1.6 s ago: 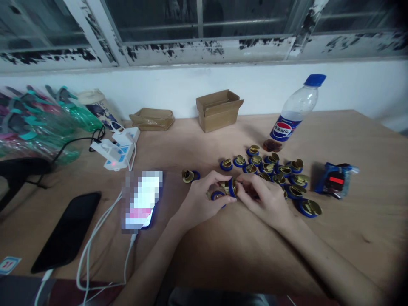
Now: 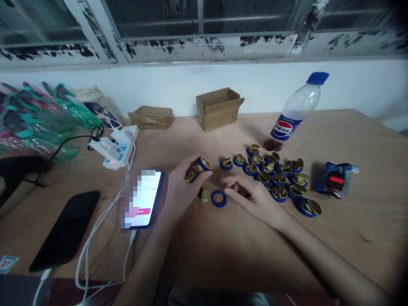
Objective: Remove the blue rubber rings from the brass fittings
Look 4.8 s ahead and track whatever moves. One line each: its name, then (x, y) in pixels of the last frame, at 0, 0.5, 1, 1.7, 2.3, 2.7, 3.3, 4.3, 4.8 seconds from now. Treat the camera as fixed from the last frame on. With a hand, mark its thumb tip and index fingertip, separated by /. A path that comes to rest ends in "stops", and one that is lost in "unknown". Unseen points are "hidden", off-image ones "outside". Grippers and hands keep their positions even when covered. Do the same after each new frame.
brass fitting: (201, 166) (215, 173) (225, 180) (230, 179) (229, 177) (230, 174) (229, 175) (229, 179) (230, 181)
blue rubber ring: (204, 164) (220, 172) (230, 177) (229, 176) (228, 174) (229, 174) (228, 176) (226, 179) (227, 180)
left hand: (209, 172)/(202, 155) (222, 183)/(216, 168) (228, 187)/(227, 173) (226, 184)/(229, 175) (227, 184)/(225, 172) (226, 183)/(227, 177) (224, 181)/(228, 172) (223, 184)/(230, 174) (222, 186)/(232, 176)
right hand: (228, 191)/(224, 185) (233, 186)/(229, 173) (233, 186)/(231, 184) (239, 181)/(233, 170) (239, 185)/(236, 174) (238, 187)/(235, 175) (237, 187)/(236, 177) (235, 186)/(231, 177) (233, 189)/(233, 180)

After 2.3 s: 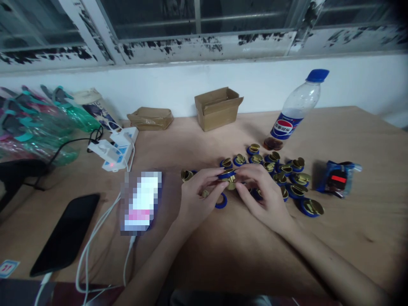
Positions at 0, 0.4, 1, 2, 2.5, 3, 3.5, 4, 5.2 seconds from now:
blue rubber ring: (227, 175) (228, 175) (227, 178) (225, 180) (226, 182) (227, 183) (230, 184) (231, 185) (227, 176)
left hand: (226, 185)/(224, 173) (225, 185)/(226, 178) (223, 183)/(227, 173) (223, 185)/(230, 176) (221, 188)/(232, 177) (224, 187)/(233, 179) (225, 189)/(235, 181) (227, 190)/(234, 181) (224, 181)/(216, 176)
right hand: (239, 187)/(235, 176) (238, 189)/(235, 176) (237, 189)/(235, 179) (234, 188)/(231, 179) (233, 190)/(233, 181) (234, 192)/(236, 181) (234, 193)/(238, 185) (235, 193)/(239, 188) (237, 188)/(240, 178)

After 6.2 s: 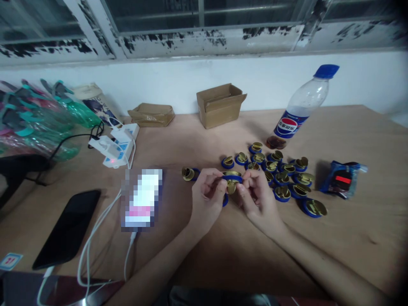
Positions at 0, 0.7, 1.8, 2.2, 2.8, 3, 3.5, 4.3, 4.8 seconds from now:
brass fitting: (231, 182) (233, 183) (238, 181) (239, 180) (233, 183) (228, 180) (226, 177) (218, 173) (213, 171)
blue rubber ring: (232, 178) (234, 182) (238, 182) (240, 182) (234, 190) (231, 190) (229, 188) (235, 192) (212, 185)
left hand: (228, 182)/(222, 179) (226, 185)/(225, 187) (231, 185)/(228, 185) (237, 190)/(231, 186) (230, 181)/(225, 170) (224, 175)/(221, 166) (221, 171)/(221, 166) (217, 171)/(212, 161) (224, 180)/(212, 161)
right hand: (238, 185)/(242, 180) (239, 188)/(243, 184) (242, 188)/(248, 184) (243, 185)/(249, 181) (238, 192)/(239, 188) (236, 194)/(236, 189) (236, 193)/(232, 188) (239, 189)/(236, 186) (233, 189)/(232, 183)

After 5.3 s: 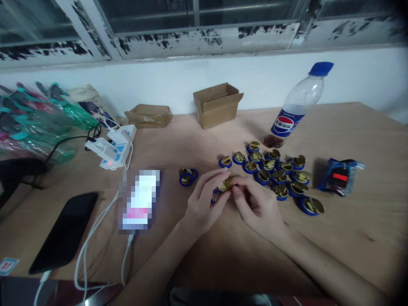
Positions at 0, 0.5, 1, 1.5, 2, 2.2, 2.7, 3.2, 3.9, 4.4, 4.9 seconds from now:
brass fitting: (224, 184) (227, 189) (217, 176) (223, 178) (201, 166) (196, 167) (206, 174) (207, 172) (205, 173) stops
brass fitting: hidden hidden hidden hidden hidden hidden (246, 183) (245, 183) (244, 182) (234, 179) (228, 177)
blue rubber ring: hidden hidden hidden hidden hidden hidden hidden hidden (242, 187) (231, 179) (226, 176)
left hand: (227, 189)/(229, 176) (226, 194)/(233, 179) (211, 168)/(212, 159) (219, 174)/(225, 166) (210, 170)/(201, 156) (206, 169)/(200, 157) (213, 177)/(206, 176) (210, 178)/(206, 181) (229, 186)/(224, 182) (232, 186)/(230, 172) (228, 182)/(225, 170)
right hand: (235, 191)/(229, 187) (234, 193)/(231, 195) (236, 187)/(235, 184) (227, 191)/(235, 181) (239, 183)/(236, 183) (236, 186)/(233, 185) (229, 193)/(228, 195) (233, 189)/(233, 190) (247, 179)/(245, 183) (244, 182)/(240, 183) (238, 199)/(230, 193)

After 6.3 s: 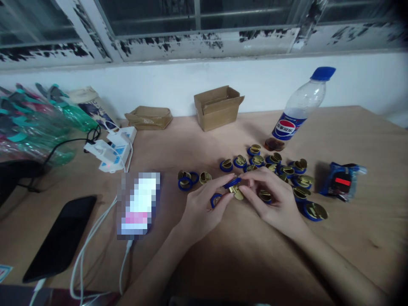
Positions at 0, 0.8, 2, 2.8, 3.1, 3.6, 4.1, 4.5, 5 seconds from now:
left hand: (230, 193)/(234, 177) (229, 194)/(235, 179) (227, 194)/(237, 183) (226, 192)/(235, 182) (226, 191)/(235, 184) (225, 188)/(221, 180) (226, 187)/(220, 180) (224, 186)/(218, 180) (228, 189)/(224, 184)
right hand: (244, 189)/(241, 181) (241, 190)/(239, 181) (240, 191)/(240, 191) (242, 193)/(237, 189) (242, 192)/(238, 189) (241, 188)/(241, 181) (239, 189)/(238, 180) (238, 190)/(236, 178) (240, 191)/(241, 187)

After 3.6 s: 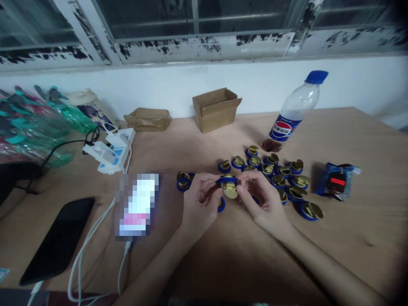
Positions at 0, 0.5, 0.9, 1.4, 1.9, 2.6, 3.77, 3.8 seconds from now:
brass fitting: (229, 188) (228, 187) (227, 185) (231, 187) (226, 184) (229, 182) (203, 177) (205, 177)
blue rubber ring: (228, 180) (227, 181) (226, 179) (230, 185) (226, 184) (229, 182) (222, 185) (220, 192)
left hand: (222, 189)/(218, 181) (223, 187)/(218, 181) (222, 187)/(216, 180) (225, 190)/(222, 185) (222, 188)/(217, 184) (222, 185)/(221, 176) (217, 186)/(199, 170) (218, 186)/(201, 171)
right hand: (238, 189)/(238, 182) (236, 190)/(235, 181) (235, 190)/(233, 178) (237, 191)/(238, 187) (234, 190)/(236, 188) (237, 188)/(238, 188) (229, 193)/(231, 188) (229, 193)/(230, 187)

